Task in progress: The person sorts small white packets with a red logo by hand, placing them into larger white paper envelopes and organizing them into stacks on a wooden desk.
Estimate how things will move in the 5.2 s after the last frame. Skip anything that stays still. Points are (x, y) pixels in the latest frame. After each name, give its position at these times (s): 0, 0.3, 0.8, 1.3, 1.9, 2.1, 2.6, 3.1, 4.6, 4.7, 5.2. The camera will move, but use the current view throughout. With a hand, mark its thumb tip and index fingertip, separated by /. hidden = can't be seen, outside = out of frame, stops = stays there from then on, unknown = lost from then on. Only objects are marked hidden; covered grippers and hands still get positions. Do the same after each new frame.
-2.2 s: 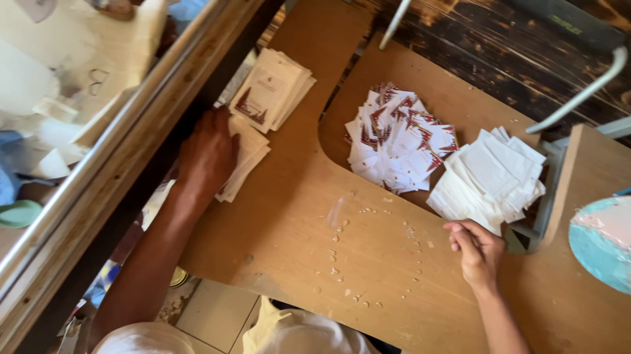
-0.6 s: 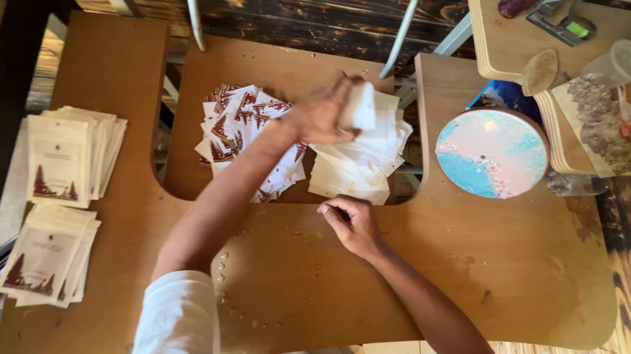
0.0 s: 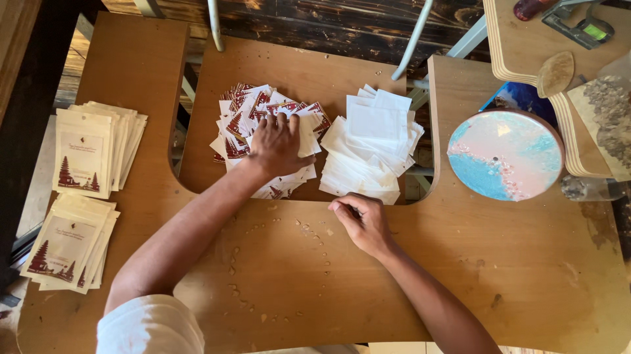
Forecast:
white pouch with clear front: (306, 136) (311, 139) (334, 169) (315, 195) (325, 207) (326, 208) (323, 206) (311, 199) (310, 208) (310, 209) (321, 212)
white card with red temple print: hidden hidden (350, 180) (349, 200) (346, 226) (345, 227) (344, 212) (347, 207) (345, 206) (345, 207) (340, 209)
left hand: (317, 162)/(295, 122) (312, 167)/(299, 125) (340, 197)/(325, 148) (334, 229)/(315, 165) (337, 248)/(332, 180) (336, 238)/(331, 181) (335, 238)/(328, 182) (325, 225)/(316, 170) (327, 228)/(321, 181) (327, 230)/(322, 181) (331, 239)/(330, 184)
right hand: (336, 205)/(330, 211) (336, 206)/(330, 209) (333, 213)/(339, 191) (352, 205)/(360, 174) (333, 218)/(340, 229) (329, 217)/(342, 228) (335, 209)/(342, 221) (346, 202)/(347, 206) (355, 200)/(358, 201) (355, 201)/(356, 202) (342, 204)/(343, 207)

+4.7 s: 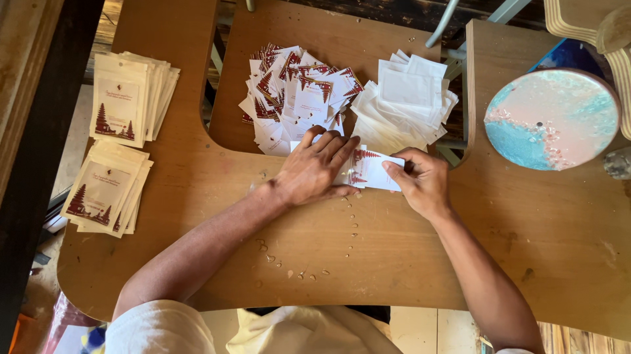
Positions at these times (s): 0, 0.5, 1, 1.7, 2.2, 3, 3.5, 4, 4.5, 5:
white pouch with clear front: (341, 171) (351, 177) (351, 155) (353, 165) (356, 171) (358, 163) (364, 173) (360, 154) (351, 199) (347, 187)
white card with red temple print: (377, 171) (371, 172) (380, 162) (374, 169) (370, 171) (356, 162) (356, 171) (349, 154) (348, 205) (343, 193)
left hand: (360, 191)/(357, 140) (362, 201)/(365, 144) (346, 156)/(342, 146) (343, 167)/(338, 166) (350, 168)/(334, 180) (345, 158)/(343, 163) (354, 171)/(347, 181) (345, 152)/(344, 161) (361, 180)/(355, 185) (350, 170)/(349, 176)
right hand: (388, 165)/(389, 166) (374, 168)/(374, 171) (389, 155)/(390, 162) (371, 172)/(382, 177) (370, 178)/(377, 181) (371, 171)/(379, 182) (369, 180)/(382, 183) (381, 165)/(380, 159) (365, 182)/(370, 186) (369, 178)/(377, 186)

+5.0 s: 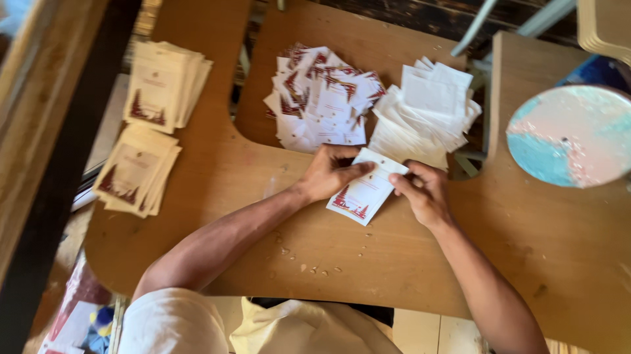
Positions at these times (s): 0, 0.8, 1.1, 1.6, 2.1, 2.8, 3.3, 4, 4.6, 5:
white pouch with clear front: (366, 186) (142, 170) (155, 153) (139, 163) stops
white card with red temple print: (362, 192) (139, 178) (138, 174) (137, 169) stops
white pouch with clear front: (430, 93) (430, 93) (430, 93) (430, 93) (440, 92) (444, 88) (372, 165) (363, 178) stops
left hand: (372, 169)/(370, 175) (141, 143)/(136, 121) (145, 141)/(126, 106) (296, 97)/(298, 67) (439, 119)/(440, 78) (442, 113)/(455, 60) (376, 180)/(387, 143) (378, 202)/(386, 165) (374, 206)/(379, 172) (373, 205)/(379, 170)
right hand: (388, 179)/(395, 188) (388, 177)/(384, 178) (386, 178)/(381, 177) (380, 180)/(379, 178) (380, 182)/(377, 181) (381, 178)/(379, 182) (391, 170)/(384, 174) (402, 151)/(398, 147) (315, 93)/(355, 74) (324, 115)/(349, 85)

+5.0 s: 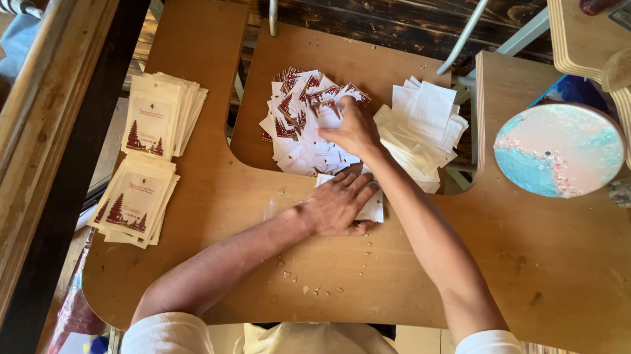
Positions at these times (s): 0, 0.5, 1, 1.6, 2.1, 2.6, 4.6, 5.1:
white pouch with clear front: (357, 199) (353, 180) (347, 171) (353, 178) (353, 179) (355, 182) (359, 190) (361, 187)
white card with red temple print: (330, 114) (400, 143) (388, 176) (388, 178) (386, 180) (383, 182) (385, 194) (387, 190)
left hand: (370, 225)/(374, 190) (365, 208)/(368, 167) (364, 192)/(367, 155) (363, 197)/(370, 167) (363, 198)/(374, 167) (368, 203)/(379, 170) unknown
right hand: (317, 137)/(340, 107) (388, 164)/(409, 130) (387, 193)/(391, 162) (387, 199)/(393, 165) (387, 199)/(395, 167) (394, 189)/(400, 156) (388, 198)/(391, 196) (386, 196)/(389, 195)

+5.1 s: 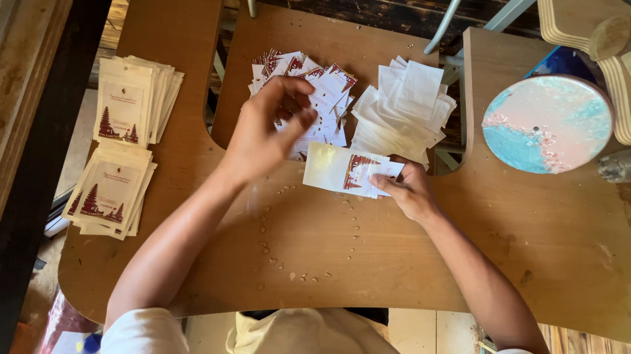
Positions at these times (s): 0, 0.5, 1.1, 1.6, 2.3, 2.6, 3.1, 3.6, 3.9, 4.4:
white pouch with clear front: (344, 170) (356, 159) (352, 163) (356, 171) (362, 178) (363, 177) (368, 180) (354, 202) (349, 196) (246, 187)
white card with red temple print: (373, 174) (378, 168) (371, 168) (358, 171) (354, 176) (354, 175) (363, 187) (352, 209) (346, 203) (242, 197)
left hand: (308, 126)/(309, 108) (337, 155)/(331, 153) (341, 167)/(340, 163) (345, 174)/(346, 168) (346, 184)/(337, 188) (346, 182)/(336, 186) (346, 165)/(349, 163) (354, 184)/(342, 190) (346, 175)/(336, 181) (243, 162)/(240, 165)
right hand: (370, 179)/(373, 177) (374, 171)/(378, 170) (376, 174)/(387, 185) (369, 182)/(383, 184) (366, 182)/(380, 184) (367, 178)/(380, 183) (385, 167)/(387, 179) (362, 186)/(377, 202) (366, 182)/(374, 202) (368, 182)/(360, 189)

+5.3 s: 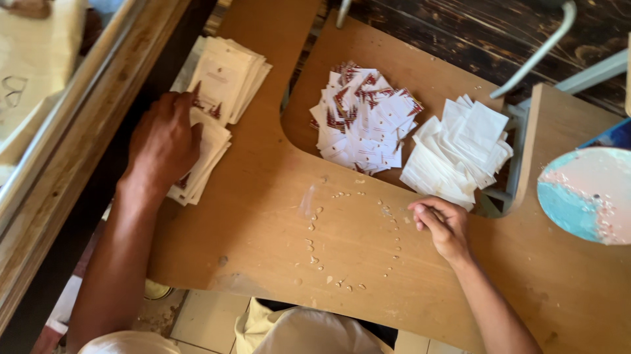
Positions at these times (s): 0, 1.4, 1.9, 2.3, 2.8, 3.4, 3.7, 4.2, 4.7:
white pouch with clear front: (202, 146) (183, 154) stops
white pouch with clear front: (478, 133) (484, 129) (465, 163) (438, 169) (439, 169) (435, 187) (431, 200) (409, 209) (417, 183)
white card with red temple print: (395, 110) (395, 110) (395, 110) (400, 109) (415, 97) (468, 170) (468, 189) (425, 212) (458, 192)
left hand: (200, 128)/(193, 97) (472, 150)/(462, 148) (453, 193)/(457, 180) (412, 127)/(403, 92) (414, 126)/(402, 86) (453, 196)/(456, 142) (456, 219)/(460, 168) (409, 236)/(467, 174) (400, 206)/(442, 145)
right hand: (419, 206)/(412, 206) (413, 208)/(406, 209) (456, 188)/(446, 182) (437, 194)/(433, 195) (444, 196)/(456, 169) (435, 202)/(424, 200) (469, 207)/(450, 180) (425, 217)/(419, 207) (461, 196)/(447, 188)

